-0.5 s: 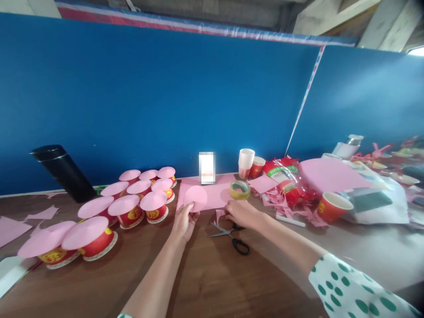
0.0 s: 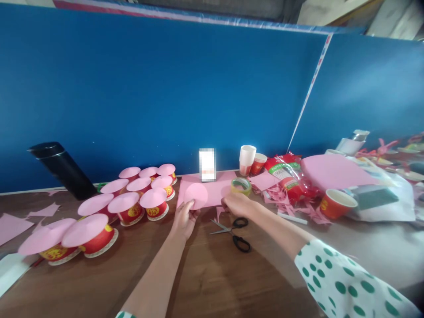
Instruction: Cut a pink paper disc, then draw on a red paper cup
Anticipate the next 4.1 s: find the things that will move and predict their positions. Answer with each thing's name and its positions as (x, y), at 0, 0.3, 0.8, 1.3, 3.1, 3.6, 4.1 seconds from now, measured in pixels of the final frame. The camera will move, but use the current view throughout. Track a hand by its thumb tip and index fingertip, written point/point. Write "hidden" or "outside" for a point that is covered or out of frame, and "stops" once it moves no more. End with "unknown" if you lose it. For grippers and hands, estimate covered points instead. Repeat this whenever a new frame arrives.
pink paper trimmings: (221, 210) (220, 211) (219, 211) (220, 216) hidden (281, 180) hidden
right hand: (229, 208)/(228, 208) (230, 209)/(226, 206) (224, 209)/(219, 204) (225, 213)/(223, 211) unknown

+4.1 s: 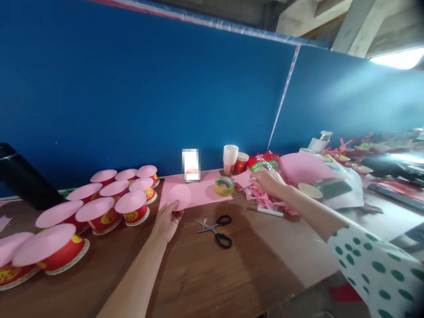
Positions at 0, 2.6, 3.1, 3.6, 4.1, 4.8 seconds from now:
black-handled scissors: (213, 228) (213, 228) (213, 228) (213, 228) (209, 217) (214, 215)

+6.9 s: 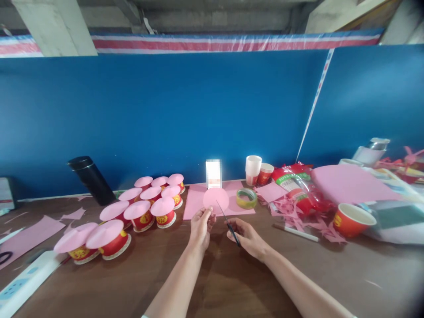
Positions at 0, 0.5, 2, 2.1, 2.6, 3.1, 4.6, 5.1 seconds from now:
pink paper disc: (216, 201) (217, 202) (217, 202) (217, 203) (197, 195) (210, 199) (230, 209) (230, 209)
black-handled scissors: (228, 224) (228, 224) (229, 224) (228, 225) (228, 234) (231, 246) stops
left hand: (212, 207)/(211, 209) (213, 207)/(212, 210) (213, 208)/(211, 210) (213, 208)/(211, 210) (197, 203)/(194, 205) (209, 207)/(205, 208) (227, 222)/(229, 222) (227, 222)/(228, 222)
right hand: (227, 233)/(226, 226) (227, 233)/(225, 226) (228, 231)/(227, 228) (228, 231)/(226, 228) (237, 243)/(233, 233) (243, 259)/(230, 240) (234, 251)/(230, 249) (236, 237)/(233, 236)

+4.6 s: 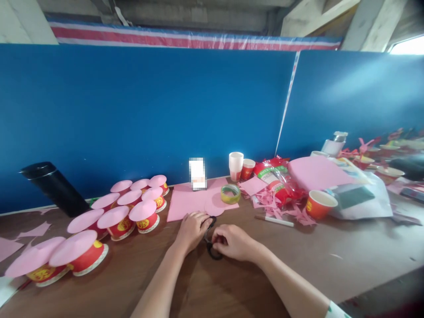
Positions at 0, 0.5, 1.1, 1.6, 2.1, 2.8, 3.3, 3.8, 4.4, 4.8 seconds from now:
white marker pen: (278, 221) (278, 221) (278, 221) (278, 221) (283, 227) (227, 230) (217, 222) stops
brown marker cap: (260, 217) (260, 217) hidden hidden hidden (221, 206) (211, 204) stops
left hand: (211, 219)/(214, 219) (211, 219)/(213, 219) (211, 219)/(212, 219) (211, 219)/(212, 218) (211, 219)/(212, 217) (225, 220)/(230, 216) (217, 215)/(221, 214) (220, 216)/(223, 217) stops
right hand: (218, 247)/(214, 245) (220, 232)/(217, 232) (248, 216)/(245, 212) (264, 201)/(259, 199) (286, 226)/(282, 221) (232, 228)/(230, 231) (258, 196)/(252, 192) (249, 191)/(247, 192) (253, 194)/(255, 190) (257, 201)/(258, 198)

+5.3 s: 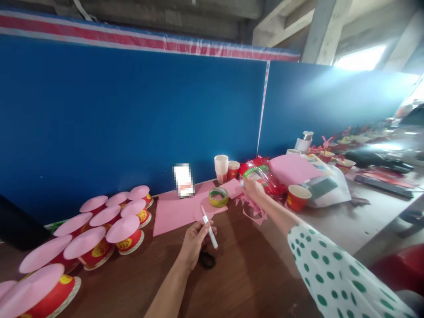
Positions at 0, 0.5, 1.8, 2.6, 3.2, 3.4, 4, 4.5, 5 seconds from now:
white marker pen: (210, 231) (210, 231) (186, 221) (196, 228) (200, 233) stops
brown marker cap: (203, 210) (203, 211) (185, 208) (200, 217) (205, 222) stops
left hand: (210, 224)/(212, 223) (210, 224)/(212, 222) (188, 219)/(193, 217) (195, 227)/(199, 223) (202, 235)/(206, 234) (203, 236)/(207, 230) (203, 237)/(206, 234) (203, 237)/(207, 231) (202, 238)/(205, 230)
right hand: (241, 187)/(245, 185) (238, 191)/(242, 188) (204, 221)/(200, 219) (205, 218)/(204, 224) (204, 220)/(206, 226) stops

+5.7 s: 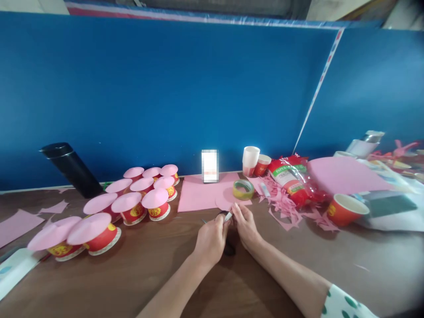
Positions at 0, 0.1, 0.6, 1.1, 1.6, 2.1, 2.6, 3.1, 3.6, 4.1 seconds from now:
black-handled scissors: (228, 241) (228, 241) (228, 241) (228, 241) (228, 241) (228, 241) (228, 241) (222, 245) (280, 251) (288, 221)
white marker pen: (227, 218) (227, 218) (224, 213) (205, 209) (202, 208) (199, 207) (192, 229) (180, 241) stops
brown marker cap: (233, 211) (233, 211) (249, 203) (239, 214) (236, 214) (239, 212) (238, 216) stops
left hand: (228, 221)/(228, 224) (227, 222)/(226, 225) (222, 221)/(223, 221) (209, 212)/(210, 212) (207, 211)/(207, 213) (206, 209)/(206, 215) (197, 234)/(198, 230) (186, 248)/(189, 243) stops
right hand: (232, 206)/(232, 216) (235, 202)/(235, 211) (250, 198)/(248, 202) (240, 215)/(236, 212) (238, 217)/(235, 213) (241, 213)/(238, 210) (240, 220)/(237, 215) (224, 255)/(216, 240) (286, 258)/(277, 258) (279, 241)/(270, 232)

